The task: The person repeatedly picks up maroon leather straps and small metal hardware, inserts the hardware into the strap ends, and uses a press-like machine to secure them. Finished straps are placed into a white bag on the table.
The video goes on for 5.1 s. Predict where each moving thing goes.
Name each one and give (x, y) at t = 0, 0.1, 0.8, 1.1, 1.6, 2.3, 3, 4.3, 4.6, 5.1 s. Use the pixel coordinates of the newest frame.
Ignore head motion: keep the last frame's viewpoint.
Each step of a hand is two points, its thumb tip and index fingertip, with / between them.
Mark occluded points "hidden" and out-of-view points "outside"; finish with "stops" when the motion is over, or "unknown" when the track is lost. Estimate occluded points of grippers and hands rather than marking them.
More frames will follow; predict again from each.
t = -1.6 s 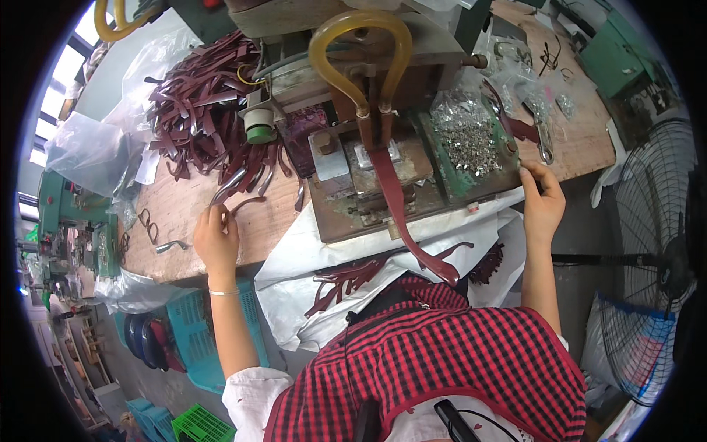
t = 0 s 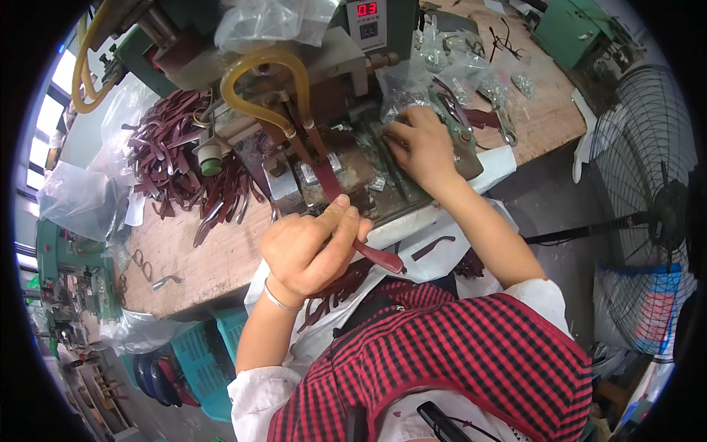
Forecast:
maroon curved strap: hidden hidden hidden hidden (242, 219) (190, 202) (191, 177) (338, 224) (335, 218) (335, 218)
white bag: (392, 256) (392, 256) (392, 256) (392, 256) (392, 256) (392, 256) (392, 256) (392, 256) (392, 256) (372, 285)
left hand: (358, 218)/(355, 212) (360, 219)/(357, 211) (237, 243)/(230, 233) (227, 200)/(222, 199) (231, 225)/(234, 220) (237, 213)/(227, 203) (165, 167)/(165, 151) (352, 208)/(347, 208) (368, 319)/(347, 283) (316, 365)/(326, 335)
right hand: (398, 142)/(398, 132) (402, 138)/(401, 128) (426, 128)/(425, 122) (415, 133)/(414, 124) (339, 149)/(343, 120) (381, 132)/(380, 105) (413, 128)/(418, 118) (420, 140)/(423, 134) stops

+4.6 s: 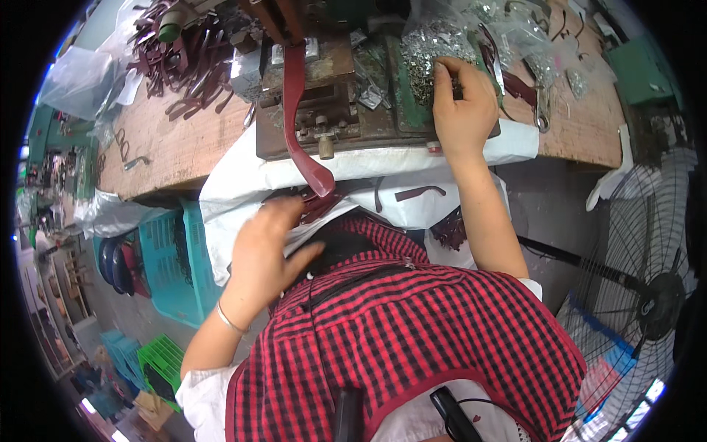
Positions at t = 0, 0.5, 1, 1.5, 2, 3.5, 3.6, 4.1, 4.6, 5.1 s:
maroon curved strap: hidden hidden hidden (189, 88) (92, 81) (461, 218) (445, 203) (176, 199) (293, 123) (298, 117)
white bag: (353, 194) (335, 213) (326, 190) (326, 190) (326, 190) (432, 193) (397, 190) (330, 201) (311, 187) (311, 187)
left hand: (314, 248)/(301, 200) (255, 281)/(275, 252) (201, 85)/(190, 77) (176, 75)/(186, 78) (113, 60)/(144, 35) (454, 224)/(463, 215) (439, 212)/(438, 207) (180, 190)/(200, 182) (313, 81)/(347, 125) (316, 78)/(348, 105)
right hand: (440, 69)/(441, 65) (441, 72)/(442, 62) (441, 74)/(444, 61) (344, 29)/(361, 2) (315, 73)/(329, 8) (499, 172)/(507, 174) (489, 176)/(496, 171) (310, 251)/(308, 240) (458, 126)/(472, 112) (456, 76)/(466, 71)

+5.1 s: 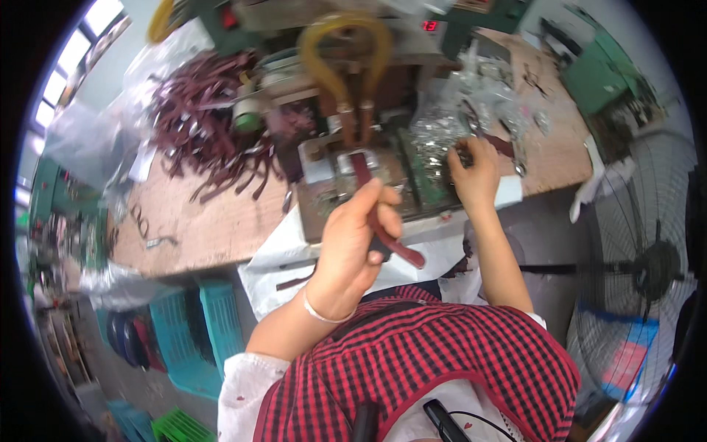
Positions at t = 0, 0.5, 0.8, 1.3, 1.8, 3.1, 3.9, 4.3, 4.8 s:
maroon curved strap: hidden hidden hidden hidden (219, 187) (226, 179) (239, 114) (235, 163) (235, 122)
white bag: (376, 263) (342, 273) (346, 275) (362, 264) stops
left hand: (369, 179)/(394, 199) (284, 230)/(270, 232) (294, 222)/(282, 226) (217, 185)/(217, 182) (220, 189)/(217, 181) (213, 176)/(228, 165) (226, 100)/(244, 106) (225, 152)/(232, 137) (222, 111)/(238, 108)
right hand: (453, 153)/(460, 148) (448, 149)/(454, 146) (449, 144)/(449, 137) (453, 153)/(455, 144) (394, 139)/(391, 127) (409, 137)/(406, 126) (348, 147)/(364, 108) (352, 150)/(368, 111) (357, 158)/(370, 115)

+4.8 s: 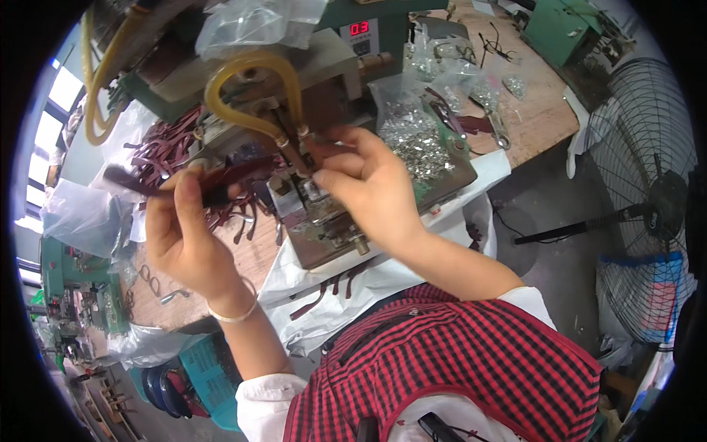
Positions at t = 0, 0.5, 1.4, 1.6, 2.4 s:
maroon curved strap: (193, 186) (349, 233) stops
maroon curved strap: hidden hidden (239, 167) (237, 191) (230, 231)
left hand: (180, 178)/(196, 170) (355, 231)/(356, 224) (253, 175)/(247, 177) (241, 197)/(233, 197) (236, 242)/(232, 228)
right hand: (321, 182)/(327, 136) (443, 127)/(448, 108) (401, 142)/(398, 135) (447, 159)/(445, 151) (390, 171)/(390, 144)

